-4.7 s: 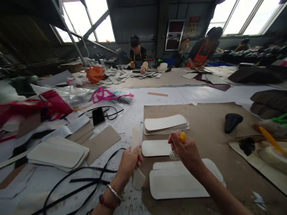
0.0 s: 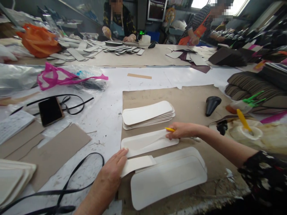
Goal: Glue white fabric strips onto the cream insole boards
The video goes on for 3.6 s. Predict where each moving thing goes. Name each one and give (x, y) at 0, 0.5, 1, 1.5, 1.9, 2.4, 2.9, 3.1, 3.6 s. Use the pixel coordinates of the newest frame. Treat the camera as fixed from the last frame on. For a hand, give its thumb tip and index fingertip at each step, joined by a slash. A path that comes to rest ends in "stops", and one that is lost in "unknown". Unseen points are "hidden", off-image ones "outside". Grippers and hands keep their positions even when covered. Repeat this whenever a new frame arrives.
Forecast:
yellow-handled glue brush: (174, 131) (175, 133) (175, 134) (177, 133) (184, 129) (198, 129) (241, 169) (224, 169) (208, 164)
bunch of white fabric strips: (134, 165) (132, 166) (132, 166) (132, 166) (131, 165) (90, 161) outside (130, 194) (128, 186)
cream insole board: (150, 143) (150, 143) (150, 143) (150, 143) (149, 142) (157, 133) (174, 180) (176, 190) (170, 181)
white fabric strip: (155, 142) (150, 143) (150, 142) (151, 142) (150, 142) (158, 134) (181, 192) (181, 197) (172, 184)
left hand: (116, 167)/(128, 156) (119, 167)/(128, 157) (120, 166)/(127, 156) (121, 166)/(127, 155) (121, 166)/(128, 155) (102, 149)/(105, 150) (129, 197)/(116, 209) (144, 203)/outside (142, 195)/(128, 181)
right hand: (167, 138)/(173, 139) (169, 138)/(172, 139) (169, 139)/(172, 139) (173, 137)/(176, 136) (175, 131)/(180, 136) (178, 127)/(186, 125) (219, 165)/(220, 156) (204, 170)/(214, 170) (197, 170)/(197, 157)

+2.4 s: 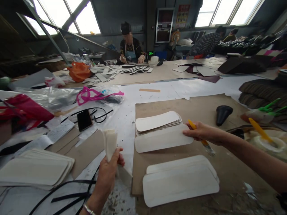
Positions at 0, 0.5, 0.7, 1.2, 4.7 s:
yellow-handled glue brush: (199, 135) (238, 169) (233, 177) (220, 174) outside
bunch of white fabric strips: (113, 156) (130, 197) (142, 187) (140, 183) (136, 151)
cream insole board: (164, 138) (179, 177) (185, 193) (180, 187) (171, 180)
cream insole board: (157, 121) (157, 121) (157, 121) (157, 121) (167, 145)
white fabric strip: (164, 138) (186, 187) (191, 201) (184, 190) (172, 181)
left hand: (121, 148)/(123, 150) (142, 182)/(132, 193) (154, 197)/(148, 210) (152, 191)/(140, 180) (144, 152)/(135, 164)
right hand: (181, 132)/(190, 132) (215, 163)/(221, 160) (212, 177)/(223, 178) (208, 179)/(208, 167) outside

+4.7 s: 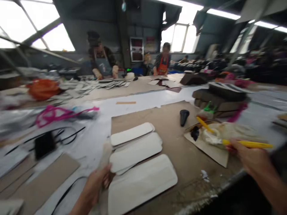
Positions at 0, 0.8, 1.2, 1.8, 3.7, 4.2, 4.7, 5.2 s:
yellow-handled glue brush: (240, 143) (135, 153) (160, 143) (148, 158) (126, 179) (130, 187) (137, 189) (164, 152)
bunch of white fabric strips: (105, 167) (101, 181) (102, 182) (103, 176) (101, 207) outside outside outside
white fabric strip: hidden hidden hidden hidden (103, 194) (106, 208) (118, 214) (152, 158)
left hand: (114, 165)/(105, 183) (110, 168)/(106, 183) (111, 168)/(111, 181) (113, 168)/(111, 181) (109, 194)/(117, 199) (112, 199)/(117, 192) (115, 210)/(116, 203) (90, 202)/(92, 205)
right hand: (223, 135)/(227, 140) (129, 152)/(133, 153) (154, 141)/(157, 143) (144, 157)/(143, 157) (109, 178)/(115, 185) (112, 188)/(120, 189) (121, 180)/(128, 184) (151, 143)/(156, 141)

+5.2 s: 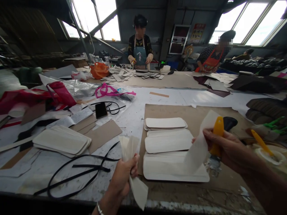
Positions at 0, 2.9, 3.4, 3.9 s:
yellow-handled glue brush: (217, 145) hidden (193, 138) (192, 138)
bunch of white fabric strips: (132, 169) hidden hidden (145, 145)
white fabric strip: (199, 146) hidden (171, 139) (171, 139)

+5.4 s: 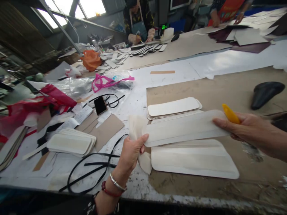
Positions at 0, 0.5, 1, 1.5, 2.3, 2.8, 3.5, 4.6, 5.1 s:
yellow-handled glue brush: (241, 131) (267, 151) outside (269, 184) (196, 132) (185, 132) (207, 131) (209, 168) (214, 168)
bunch of white fabric strips: (139, 142) (134, 162) (142, 193) (149, 179) (149, 145) (149, 144) (149, 141) (161, 175) (161, 167)
cream insole board: (185, 128) (186, 144) (195, 174) (192, 167) (194, 163) stops
white fabric strip: (185, 128) (189, 151) (204, 188) (196, 171) (192, 163) stops
white fabric strip: hidden hidden hidden hidden hidden hidden hidden (170, 165) (184, 168)
left hand: (148, 134)/(143, 144) (145, 154)/(138, 165) (151, 181)/(143, 193) (159, 168)/(153, 180) (158, 137)/(152, 142) (156, 137)/(152, 142) (159, 137)/(152, 145) (176, 170)/(176, 178) (183, 172)/(173, 171)
right hand: (212, 118)/(227, 129) (226, 141)/(243, 152) (269, 183)/(270, 187) (235, 162)/(238, 173) (196, 120)/(189, 131) (177, 126)/(179, 130) (199, 126)/(199, 130) (182, 149)/(184, 154) (196, 142)/(191, 150)

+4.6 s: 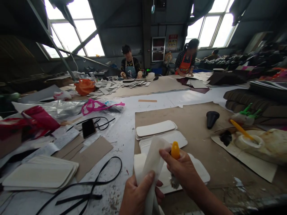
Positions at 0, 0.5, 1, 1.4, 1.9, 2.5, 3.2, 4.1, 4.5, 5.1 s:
yellow-handled glue brush: (175, 162) (180, 164) (206, 127) (159, 145) (151, 149) (181, 138) (181, 136) (191, 133) (194, 133) (211, 151)
bunch of white fabric strips: (147, 178) (148, 174) (139, 167) (135, 164) (136, 164) (138, 165) (139, 155) (138, 155) (136, 155) (126, 169)
cream insole board: (165, 143) (165, 143) (165, 143) (165, 143) (165, 143) (165, 143) (165, 143) (163, 145) (164, 140) (168, 152)
white fabric strip: (153, 167) (163, 171) (207, 157) (172, 152) (165, 152) (162, 148) (161, 150) (162, 147) (164, 142) (168, 152)
left hand: (156, 168)/(159, 182) (162, 172)/(157, 179) unknown
right hand: (159, 151)/(162, 158) (168, 147)/(167, 156) (190, 117)/(193, 126) (156, 151)/(160, 152) (150, 154)/(152, 153) (177, 141)/(179, 142) (178, 138)/(180, 140) (185, 132)/(188, 140) (182, 132)/(190, 138) (194, 143)/(203, 151)

